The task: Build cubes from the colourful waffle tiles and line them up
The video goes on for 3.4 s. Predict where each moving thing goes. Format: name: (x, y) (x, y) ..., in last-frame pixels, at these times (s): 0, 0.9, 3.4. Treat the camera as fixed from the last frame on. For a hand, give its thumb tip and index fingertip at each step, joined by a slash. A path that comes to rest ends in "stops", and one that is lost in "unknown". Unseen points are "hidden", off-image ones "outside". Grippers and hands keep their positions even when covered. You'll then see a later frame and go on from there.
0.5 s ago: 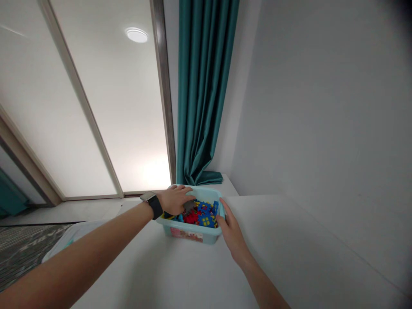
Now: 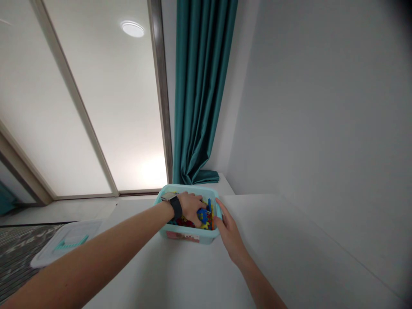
mint green plastic storage box: (189, 215) (189, 203) (186, 200)
pile of colourful waffle tiles: (191, 215) (188, 199) (188, 233)
left hand: (199, 218)/(202, 210) (164, 195)/(165, 197) (156, 215)/(160, 209)
right hand: (215, 216)/(216, 199) (216, 204)/(219, 188) (221, 206)/(210, 202)

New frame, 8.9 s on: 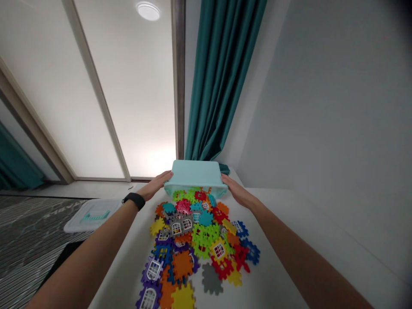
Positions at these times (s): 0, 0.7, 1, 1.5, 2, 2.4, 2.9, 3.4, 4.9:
mint green plastic storage box: (196, 176) (197, 178) (198, 171) (182, 177) (174, 173) (161, 172) (133, 184) stops
left hand: (173, 175)/(178, 172) (177, 180)/(182, 175) (176, 173)/(180, 166) (156, 177)/(162, 170) (138, 172)/(148, 166) (131, 172)/(133, 167) (106, 181)/(107, 180) (99, 180)/(95, 175) (192, 196)/(193, 197)
right hand: (221, 177)/(215, 173) (221, 179)/(216, 183) (223, 173)/(217, 176) (208, 177)/(205, 179) (201, 170)/(197, 171) (200, 161)/(190, 164) (181, 173)/(183, 163) (205, 190)/(201, 184) (196, 202)/(194, 197)

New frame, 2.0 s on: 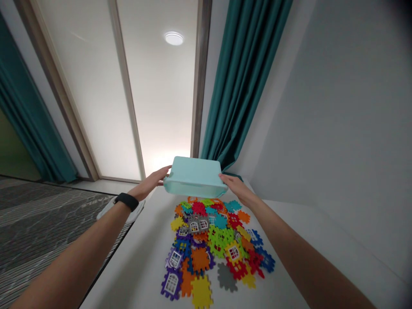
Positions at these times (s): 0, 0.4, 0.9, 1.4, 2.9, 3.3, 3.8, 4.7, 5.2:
mint green plastic storage box: (195, 177) (185, 175) (158, 184) stops
left hand: (168, 173)/(174, 169) (162, 172)/(162, 169) (138, 178)/(138, 178) (134, 177)/(131, 173) (208, 200)/(208, 201) (203, 201)/(204, 200) (193, 232)/(199, 211) (249, 267)/(251, 250) (212, 230)/(218, 229)
right hand: (219, 175)/(215, 176) (219, 168)/(208, 170) (201, 177)/(202, 169) (221, 195)/(217, 190) (211, 206)/(209, 202) (214, 210)/(207, 208) (205, 201)/(202, 198) (251, 252)/(246, 237) (246, 222)/(243, 215)

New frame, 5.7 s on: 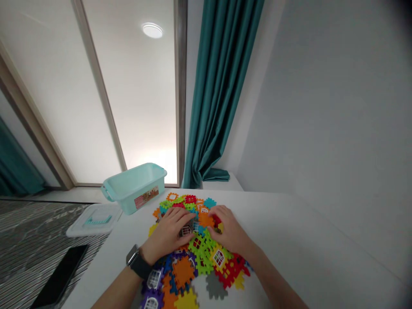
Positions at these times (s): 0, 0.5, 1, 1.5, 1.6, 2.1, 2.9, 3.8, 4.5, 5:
blue tile with white window: (237, 231) (237, 231) (237, 231) (237, 231) (237, 231) (237, 231) hidden (233, 231) (240, 226) (184, 218)
blue waffle tile: (252, 259) (252, 259) hidden hidden hidden (249, 254) (229, 228) (187, 212) stops
orange waffle tile: (205, 220) (183, 217) (184, 222) (184, 222) (184, 222) hidden hidden hidden hidden hidden
yellow waffle tile: (225, 230) (225, 230) (226, 231) (199, 218) (196, 216) (198, 216) (198, 216) (198, 216) (198, 216) hidden
left hand: (193, 233)/(197, 220) (182, 213)/(181, 220) (182, 217)/(184, 208) (183, 218)/(187, 215) (183, 218)/(187, 215) (188, 224)/(191, 221) (185, 219)/(187, 218) (185, 222)/(187, 220) (184, 221)/(186, 219) (175, 211)/(177, 212)
right hand: (213, 226)/(210, 219) (226, 223)/(221, 223) (225, 237)/(228, 235) (199, 225)/(201, 219) (195, 222)/(196, 217) (254, 255)/(248, 249) (233, 233)/(232, 232) (246, 241)/(235, 232) (247, 235)/(239, 228) (188, 226)/(184, 220)

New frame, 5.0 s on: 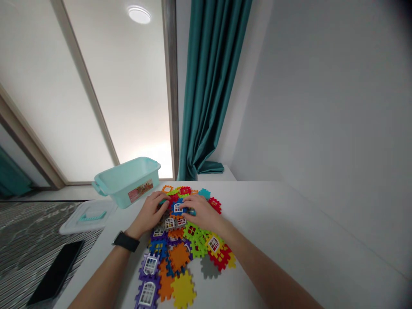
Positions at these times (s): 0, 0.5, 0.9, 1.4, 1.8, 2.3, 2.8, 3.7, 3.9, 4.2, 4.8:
pile of colourful waffle tiles: (187, 239) (187, 239) (186, 240) (186, 233) (185, 231) (183, 230) (185, 234) stops
blue tile with white window: (178, 208) (167, 211) stops
left hand: (170, 202)/(171, 203) (175, 208)/(176, 206) (201, 241)/(207, 230) outside/(195, 266) (185, 308)/(192, 256) (197, 276)/(202, 243) (172, 212)/(176, 210) (167, 211)/(171, 211) stops
right hand: (183, 215)/(178, 210) (229, 222)/(222, 220) (240, 259)/(235, 247) (227, 263)/(223, 253) (222, 275)/(216, 254) (210, 262)/(207, 231) (206, 207)/(201, 206) (208, 215)/(202, 215) stops

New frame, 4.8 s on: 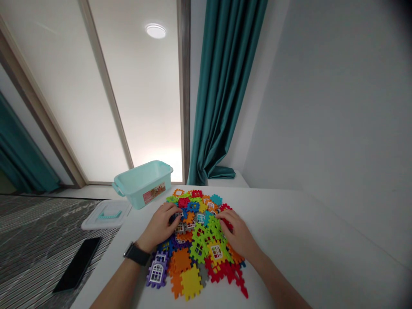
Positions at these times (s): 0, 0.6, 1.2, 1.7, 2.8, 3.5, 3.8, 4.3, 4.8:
blue tile with white window: (180, 215) (180, 215) (180, 214) (183, 213) (204, 222) (207, 227) (206, 227) (206, 228) (194, 210)
left hand: (181, 216)/(183, 216) (180, 215)/(182, 214) (180, 222)/(181, 213) (183, 222)/(185, 208) (202, 230)/(203, 219) (205, 236)/(205, 224) (205, 236)/(205, 226) (205, 237)/(207, 226) (193, 215)/(193, 217)
right hand: (222, 222)/(215, 220) (222, 222)/(216, 221) (222, 222)/(215, 221) (222, 222)/(215, 221) (214, 233)/(207, 225) (211, 232)/(206, 222) (210, 232)/(204, 222) (211, 232)/(207, 229) (215, 227)/(216, 231)

